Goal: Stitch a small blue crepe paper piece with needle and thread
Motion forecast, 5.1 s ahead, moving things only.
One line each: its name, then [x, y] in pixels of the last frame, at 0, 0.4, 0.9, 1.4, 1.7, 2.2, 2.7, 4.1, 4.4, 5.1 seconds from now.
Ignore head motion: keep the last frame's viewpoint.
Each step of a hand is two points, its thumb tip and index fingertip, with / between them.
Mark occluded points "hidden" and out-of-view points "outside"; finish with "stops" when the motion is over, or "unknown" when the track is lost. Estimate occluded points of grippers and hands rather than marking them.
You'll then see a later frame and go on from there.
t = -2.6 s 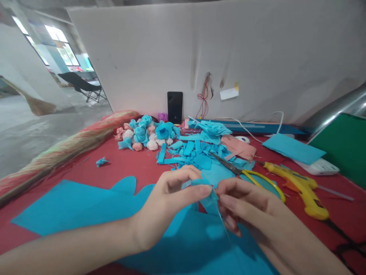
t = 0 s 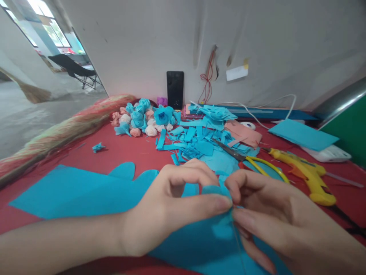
small blue crepe paper petal: [221, 200] [218, 197] [215, 188] [215, 183] [217, 186] [225, 191] [222, 186] [199, 153] [198, 145] [206, 156]
thin metal wire: [238, 241] [233, 245] [239, 242] [236, 236] hidden hidden hidden hidden hidden hidden
left hand: [227, 203]/[214, 215] [224, 199]/[208, 210] [224, 189]/[209, 206] [223, 178]/[211, 204] [209, 164]/[201, 200] [228, 189]/[228, 193] [228, 193]/[227, 194] [206, 157]/[208, 166] [201, 146]/[198, 155] [211, 157]/[209, 167]

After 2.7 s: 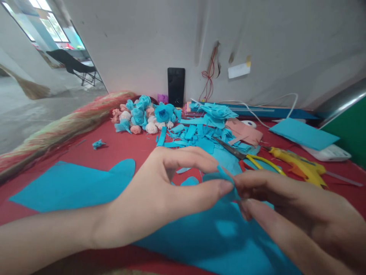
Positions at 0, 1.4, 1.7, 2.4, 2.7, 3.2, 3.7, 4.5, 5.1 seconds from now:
small blue crepe paper petal: [224, 182] [202, 149] [200, 141] [207, 152] [220, 175] [217, 179] [217, 183] [213, 187] [211, 191]
left hand: [230, 189]/[229, 189] [208, 152]/[210, 161] [202, 141]/[199, 152] [213, 153]/[210, 164] [226, 174]/[235, 176] [226, 184]/[239, 180] [224, 189]/[235, 186] [211, 192]/[240, 181] [202, 172]/[236, 167]

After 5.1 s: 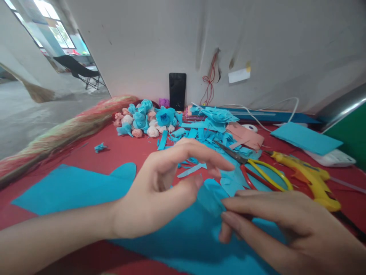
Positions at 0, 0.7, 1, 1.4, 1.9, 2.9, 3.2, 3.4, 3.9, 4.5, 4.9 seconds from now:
small blue crepe paper petal: [212, 198] [216, 219] [217, 227] [221, 233] [219, 217] [217, 211] [217, 211] [217, 211] [217, 216] stops
thin metal wire: hidden [264, 259] [263, 266] [266, 272] hidden hidden hidden hidden hidden hidden hidden
left hand: [203, 179]/[236, 175] [207, 215]/[232, 225] [224, 226]/[230, 233] [222, 219]/[221, 237] [227, 227]/[228, 229] [228, 223]/[223, 220] [222, 218]/[226, 213] [219, 211]/[225, 218] [212, 203]/[222, 220] [219, 211]/[220, 220] [217, 214]/[220, 215]
right hand: [228, 211]/[227, 239] [221, 215]/[233, 250] [230, 246]/outside [231, 255]/outside [222, 243]/outside [241, 228]/[237, 252] [256, 238]/[233, 231] unknown

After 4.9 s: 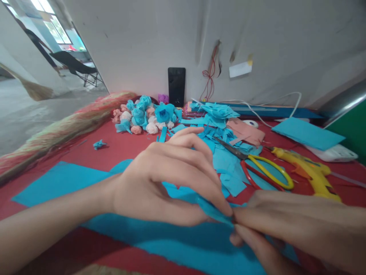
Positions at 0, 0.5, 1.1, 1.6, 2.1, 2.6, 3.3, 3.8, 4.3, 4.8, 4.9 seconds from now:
small blue crepe paper petal: [216, 212] [218, 207] [222, 186] [220, 179] [221, 187] [215, 191] [196, 159] [212, 170] [221, 187] [215, 180] [217, 186]
thin metal wire: hidden hidden hidden hidden hidden hidden hidden [264, 161] [300, 200] hidden hidden
left hand: [216, 210]/[220, 211] [217, 206]/[220, 203] [223, 198]/[223, 195] [224, 193]/[229, 191] [224, 196]/[229, 194] [215, 195]/[215, 196] [202, 154]/[198, 162] [213, 161]/[208, 177] [226, 193]/[227, 205] [223, 183]/[217, 200] [227, 193]/[217, 207]
right hand: [239, 229]/[232, 234] [252, 234]/[233, 227] [242, 205]/[233, 210] [241, 193]/[234, 193] [241, 198]/[238, 200] [243, 198]/[233, 204] [247, 168]/[246, 179] [225, 179]/[222, 173] [230, 193]/[231, 189] [289, 163]/[284, 162] [266, 161]/[264, 172]

